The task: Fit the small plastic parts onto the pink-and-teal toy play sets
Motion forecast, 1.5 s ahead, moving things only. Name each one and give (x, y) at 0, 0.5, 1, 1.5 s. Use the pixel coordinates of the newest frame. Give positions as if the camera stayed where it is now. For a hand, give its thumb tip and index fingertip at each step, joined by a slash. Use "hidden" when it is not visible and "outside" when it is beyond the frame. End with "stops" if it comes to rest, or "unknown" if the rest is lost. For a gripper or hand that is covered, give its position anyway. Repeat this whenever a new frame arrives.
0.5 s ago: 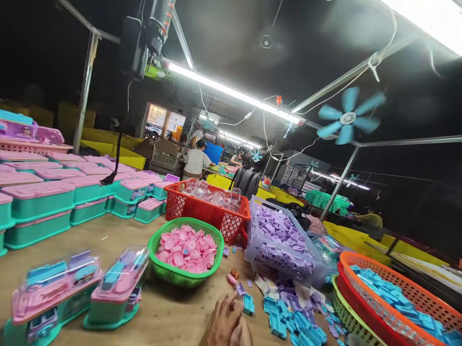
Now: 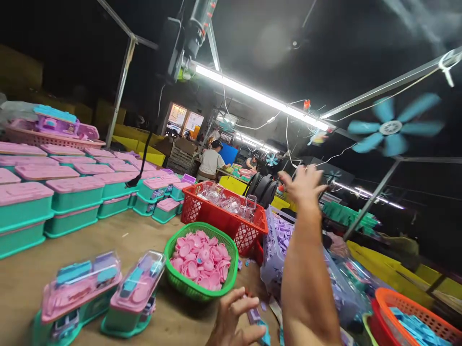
left hand: (249, 343)/(257, 331) outside/(250, 340) (215, 329)/(222, 287) outside/(208, 345)

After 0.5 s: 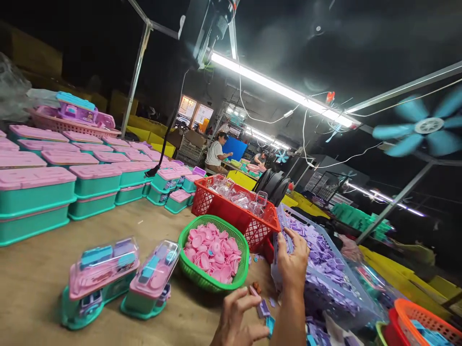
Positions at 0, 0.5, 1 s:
left hand: (261, 345)/(268, 336) (233, 322)/(240, 282) (221, 344)/(223, 334)
right hand: (280, 234)/(282, 228) (242, 212)/(255, 201) (224, 281)/(223, 266)

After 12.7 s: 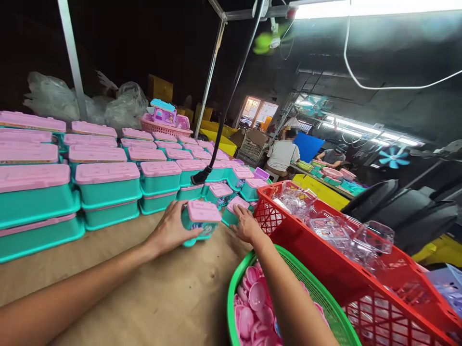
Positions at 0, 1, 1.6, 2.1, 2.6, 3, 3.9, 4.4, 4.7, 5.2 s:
teal toy set with pink lid: (201, 221) outside stops
teal toy set with pink lid: (235, 210) (230, 240) (230, 240) (230, 240) (223, 249) (217, 257) (177, 321) (179, 327) (187, 343) outside
teal toy set with pink lid: (219, 195) (221, 198) (216, 214) (202, 223) (182, 252) stops
teal toy set with pink lid: (240, 178) (238, 185) (235, 187) (234, 189) (234, 191) (228, 199) (231, 240) (288, 274) hidden hidden
left hand: (203, 228)/(193, 202) (225, 206)/(225, 195) (222, 220)/(225, 203) (239, 230)/(232, 214) unknown
right hand: (232, 227)/(235, 205) (240, 198)/(244, 182) unknown

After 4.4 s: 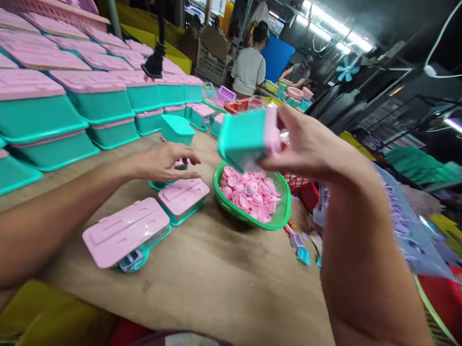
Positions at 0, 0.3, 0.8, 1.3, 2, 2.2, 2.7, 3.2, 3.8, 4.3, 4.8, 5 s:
teal toy set with pink lid: (128, 236) (128, 236) (128, 236) (128, 236) (140, 246) (154, 241) (199, 250) (244, 263) stops
teal toy set with pink lid: (183, 199) (192, 206) (211, 229) (243, 252) (290, 285) stops
teal toy set with pink lid: (166, 177) (166, 177) (166, 177) (166, 177) (166, 177) (166, 177) (166, 177) (169, 169) (150, 219) (173, 233) (208, 256) (208, 256)
teal toy set with pink lid: (249, 138) (297, 289) (307, 308) (291, 286) (284, 278) (285, 274) (287, 272) (288, 275) (292, 280) (334, 319) stops
left hand: (198, 177)/(199, 167) (199, 213)/(206, 186) (194, 238)/(219, 213) unknown
right hand: (258, 164)/(267, 140) (297, 302)/(302, 266) (306, 332)/(314, 273) (280, 297)/(299, 250) (301, 286)/(311, 253) (299, 280)/(309, 251) (285, 281)/(301, 252) (285, 283)/(301, 253) (296, 295)/(305, 256) (336, 339)/(355, 303) (373, 345)/(374, 336) (362, 330)/(378, 322)

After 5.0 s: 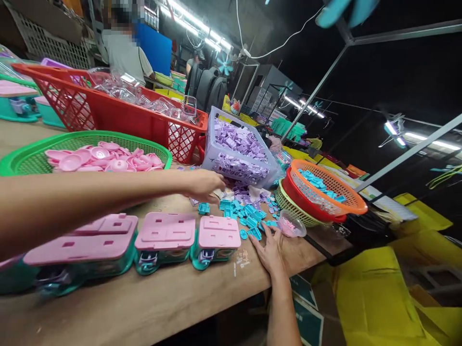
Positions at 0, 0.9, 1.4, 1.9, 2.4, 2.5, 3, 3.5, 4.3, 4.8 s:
handful of small blue plastic parts: (256, 231) (264, 236) (277, 242) hidden (163, 234) (160, 236) (167, 234) (176, 244) hidden (47, 256)
handful of small blue plastic parts: (231, 207) (235, 206) (214, 172) (96, 267) (135, 282) (146, 287) (155, 261) (184, 233) (91, 241) (137, 222)
left hand: (217, 205)/(223, 196) (227, 211)/(232, 206) (226, 158)/(223, 174) (163, 209)/(178, 211) (174, 269)/(184, 263) (179, 280)/(188, 273) (182, 254)/(191, 247) (201, 236)/(207, 221) (171, 196)/(157, 221) (159, 234)/(169, 209)
right hand: (253, 237)/(262, 224) (257, 235)/(259, 225) (273, 232)/(277, 224) (176, 237)/(153, 217) (226, 217)/(221, 205) (224, 219)/(218, 205) (218, 225)/(211, 210) (218, 229)/(212, 212) (175, 214)/(174, 201) (188, 206)/(190, 194)

